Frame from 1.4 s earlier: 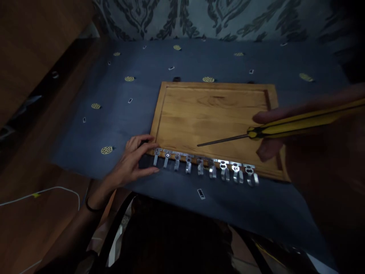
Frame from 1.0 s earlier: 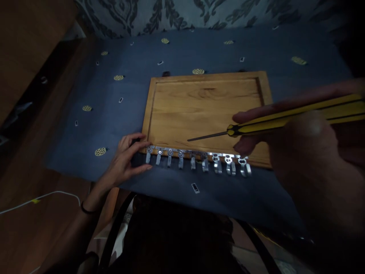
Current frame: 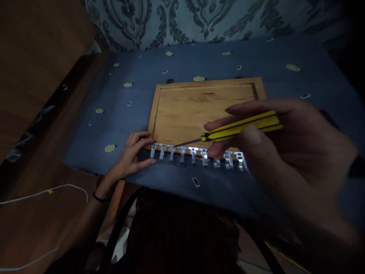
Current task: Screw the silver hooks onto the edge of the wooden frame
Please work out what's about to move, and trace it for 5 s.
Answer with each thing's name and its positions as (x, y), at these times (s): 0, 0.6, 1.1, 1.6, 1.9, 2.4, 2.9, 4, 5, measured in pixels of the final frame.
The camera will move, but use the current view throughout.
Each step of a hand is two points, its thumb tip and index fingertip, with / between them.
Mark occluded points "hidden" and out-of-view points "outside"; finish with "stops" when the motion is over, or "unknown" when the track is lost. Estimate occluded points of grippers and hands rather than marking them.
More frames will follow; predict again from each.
yellow and black screwdriver: (220, 134) (154, 134) (154, 134) (149, 136) (148, 134) (145, 135) (146, 132) (147, 139) (148, 139)
left hand: (156, 159)/(155, 141) (158, 160)/(158, 143) (158, 161)/(158, 143) (158, 160)/(157, 142) (159, 161)/(158, 142) (159, 160)/(158, 143) (156, 159)/(155, 137) (144, 97)/(162, 109) (155, 91)/(162, 114)
right hand: (235, 125)/(231, 113) (151, 132)/(156, 128) (154, 132)/(154, 128) (148, 140)/(142, 136) (146, 134)/(145, 132) (146, 139)/(135, 128) (136, 138)/(136, 135) (162, 142)/(151, 142) (161, 143)/(153, 144)

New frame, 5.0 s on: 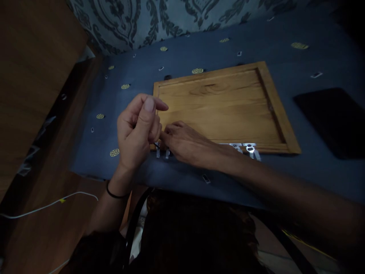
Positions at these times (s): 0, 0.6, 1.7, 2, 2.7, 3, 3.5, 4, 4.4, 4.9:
yellow and black screwdriver: (154, 142) (157, 141) (147, 140) (149, 142) (155, 140) (156, 139) (156, 138) (152, 141) (140, 141) (150, 142)
left hand: (156, 93)/(165, 115) (168, 96)/(169, 119) (115, 84)/(141, 109) (129, 90)/(147, 108) (148, 90)/(153, 102) (155, 90)/(160, 101) (162, 93)/(168, 101) (142, 94)/(147, 106) (120, 93)/(128, 102) (136, 96)/(143, 105)
right hand: (166, 142)/(157, 144) (171, 143)/(158, 144) (168, 142)/(150, 136) (169, 142)/(152, 138) (171, 144)/(153, 141) (169, 144)/(152, 140) (172, 143)/(154, 141) (187, 133)/(160, 123) (229, 135)/(205, 123) (297, 124)/(295, 110)

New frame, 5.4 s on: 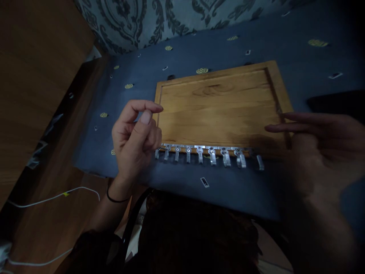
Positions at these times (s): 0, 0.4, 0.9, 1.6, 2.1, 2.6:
yellow and black screwdriver: (157, 145) (159, 145) (161, 145) (164, 145) stops
left hand: (159, 106)/(163, 113) (159, 107)/(167, 113) (161, 96)/(166, 104) (152, 94)/(172, 108) (163, 92)/(175, 109) (161, 97)/(175, 110)
right hand: (292, 136)/(282, 119) (288, 137)/(278, 118) (251, 130)/(226, 114) (179, 142)/(168, 145) (176, 144)/(170, 148) (174, 143)/(168, 148)

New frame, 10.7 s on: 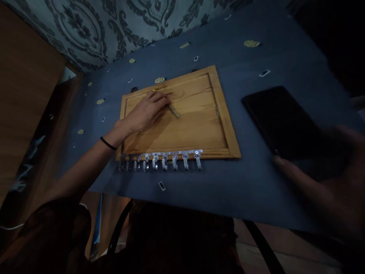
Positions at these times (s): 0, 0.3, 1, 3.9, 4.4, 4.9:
yellow and black screwdriver: (165, 103) (159, 101) (148, 105) (156, 155) (178, 160) hidden
left hand: (164, 109)/(172, 105) (157, 107)/(163, 100) (141, 113)/(141, 111) (155, 152)/(157, 147) (168, 149)/(170, 159) (173, 128)/(167, 161)

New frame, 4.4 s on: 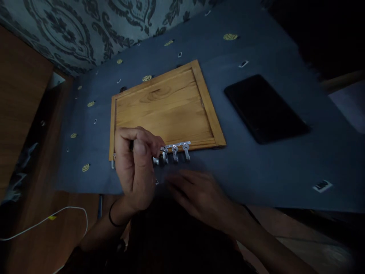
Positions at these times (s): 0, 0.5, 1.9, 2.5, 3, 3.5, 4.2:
yellow and black screwdriver: (155, 147) hidden (161, 152) (165, 151) (149, 150) (130, 148) (148, 149)
left hand: (142, 135)/(150, 148) (148, 117)/(148, 150) (151, 115)/(150, 129) (159, 120)/(156, 118) (163, 130)/(171, 129) (115, 103)/(112, 117) (118, 104)/(137, 123)

